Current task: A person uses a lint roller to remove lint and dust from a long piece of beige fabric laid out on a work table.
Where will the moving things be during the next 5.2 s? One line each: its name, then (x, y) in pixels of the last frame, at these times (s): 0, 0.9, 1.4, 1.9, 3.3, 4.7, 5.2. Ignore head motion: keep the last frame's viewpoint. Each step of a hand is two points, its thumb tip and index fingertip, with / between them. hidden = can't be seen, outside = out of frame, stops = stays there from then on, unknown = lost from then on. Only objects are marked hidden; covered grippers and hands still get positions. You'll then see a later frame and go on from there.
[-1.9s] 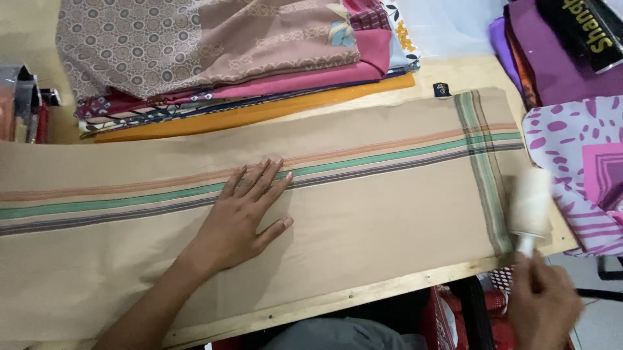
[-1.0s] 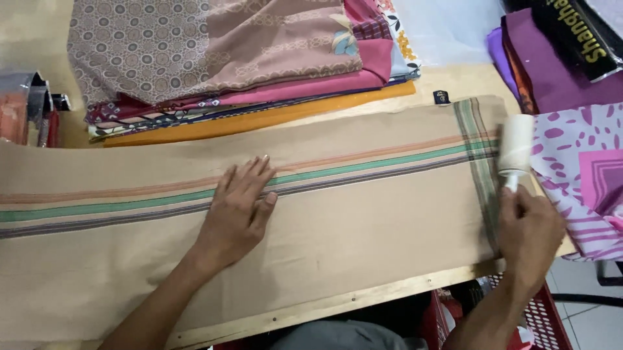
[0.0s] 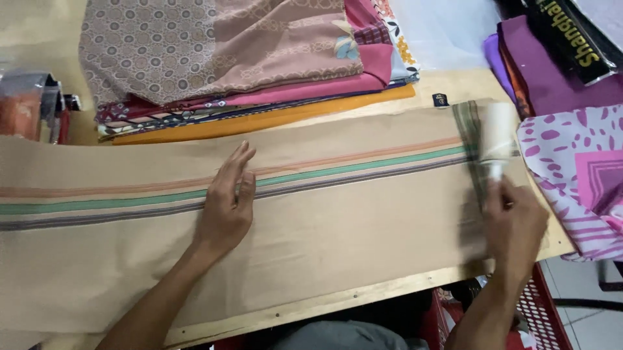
white lint roller: (497, 146) (524, 162) (257, 301) (519, 198) (369, 247) (185, 291) (249, 226)
left hand: (252, 174)/(254, 149) (284, 203)/(289, 171) (222, 161)/(259, 155) (238, 165)/(266, 160) (242, 166)/(266, 162) (126, 256)/(128, 218) (87, 270)/(87, 230)
right hand: (492, 183)/(488, 199) (512, 192)/(520, 193) (296, 329)/(299, 310) (506, 234)/(510, 236) (392, 295)/(395, 292) (218, 329)/(226, 304) (269, 271)/(271, 255)

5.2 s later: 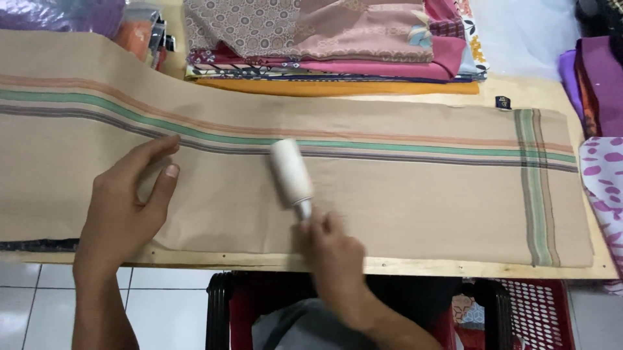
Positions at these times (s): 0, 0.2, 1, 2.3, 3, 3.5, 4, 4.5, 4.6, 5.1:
white lint roller: (295, 183) (218, 229) (513, 200) (428, 166) (569, 160) (245, 140) (531, 133) (337, 206) (319, 222) (572, 178)
left hand: (171, 168)/(176, 137) (171, 164)/(177, 136) (309, 211)/(310, 168) (299, 164)/(291, 131) (280, 139)/(267, 111) (234, 109)/(225, 78) (285, 144)/(276, 112) (297, 150)/(302, 119) (302, 157)/(311, 126) (308, 174)/(310, 132)
right hand: (303, 228)/(309, 213) (252, 270)/(253, 247) (498, 240)/(495, 261) (420, 220)/(420, 230) (544, 193)/(548, 193) (251, 185)/(263, 184) (515, 163)/(505, 172) (371, 257)/(370, 246) (343, 264)/(345, 249) (553, 221)/(554, 223)

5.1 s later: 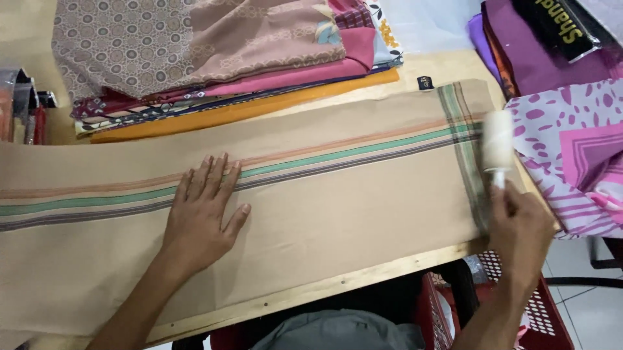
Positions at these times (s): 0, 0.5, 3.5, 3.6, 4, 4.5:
white lint roller: (498, 150) (406, 207) (410, 30) stops
left hand: (247, 206)/(238, 162) (304, 240)/(312, 195) unknown
right hand: (493, 191)/(495, 191) (417, 258)/(422, 264) unknown

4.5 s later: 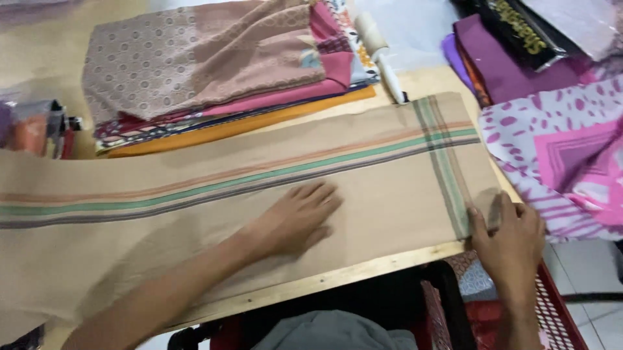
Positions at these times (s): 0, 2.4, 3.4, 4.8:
long beige striped fabric: (200, 226) (283, 221) (449, 173) (441, 177)
right hand: (473, 208)/(502, 192) outside (438, 96)/(442, 94) (432, 117)/(427, 102)

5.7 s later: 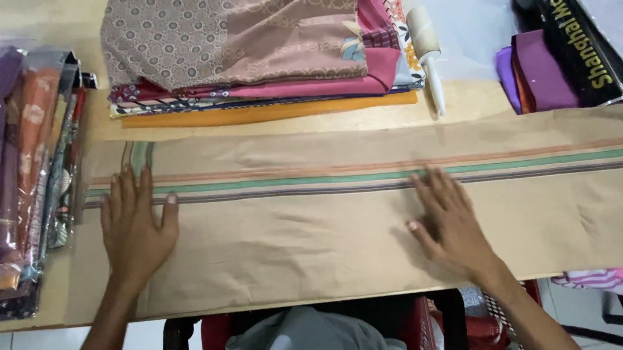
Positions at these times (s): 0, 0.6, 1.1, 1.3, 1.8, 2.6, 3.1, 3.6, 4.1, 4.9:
white lint roller: (427, 56) (427, 56) (432, 55) (432, 51) (307, 256) (339, 275) (234, 247) (247, 242) (168, 253) (218, 187)
left hand: (174, 198)/(144, 167) (186, 242)/(157, 208) (133, 247)/(98, 222) (142, 247)/(113, 224) (301, 273)/(254, 194) (345, 325)/(337, 326) (236, 302)/(224, 314) (239, 307)/(231, 314) (176, 303)/(157, 323) (211, 237)/(201, 254)
right hand: (404, 223)/(408, 176) (420, 212)/(432, 172) (431, 110)/(445, 104) (430, 87)/(447, 88) (342, 300)/(334, 290) outside/(353, 309) (450, 244)/(443, 225) (463, 166)/(472, 135) (452, 164)/(460, 130) (452, 164)/(460, 131)

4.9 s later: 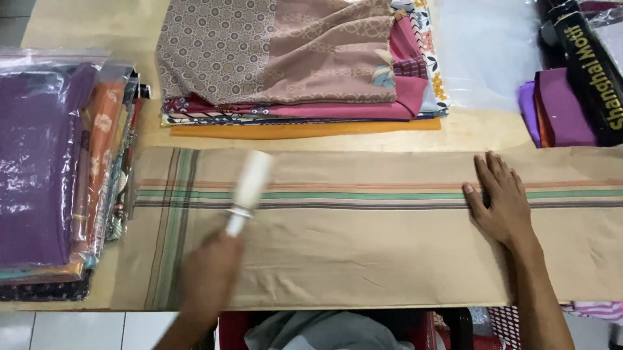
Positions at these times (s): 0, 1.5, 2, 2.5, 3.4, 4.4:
white lint roller: (247, 192) (275, 199) (160, 172) (289, 199) (287, 212) (226, 208)
left hand: (238, 237)/(226, 252) (261, 245)/(244, 248) (174, 217)/(160, 228) (274, 243)/(258, 244) (271, 254)/(254, 259) (217, 248)/(206, 262)

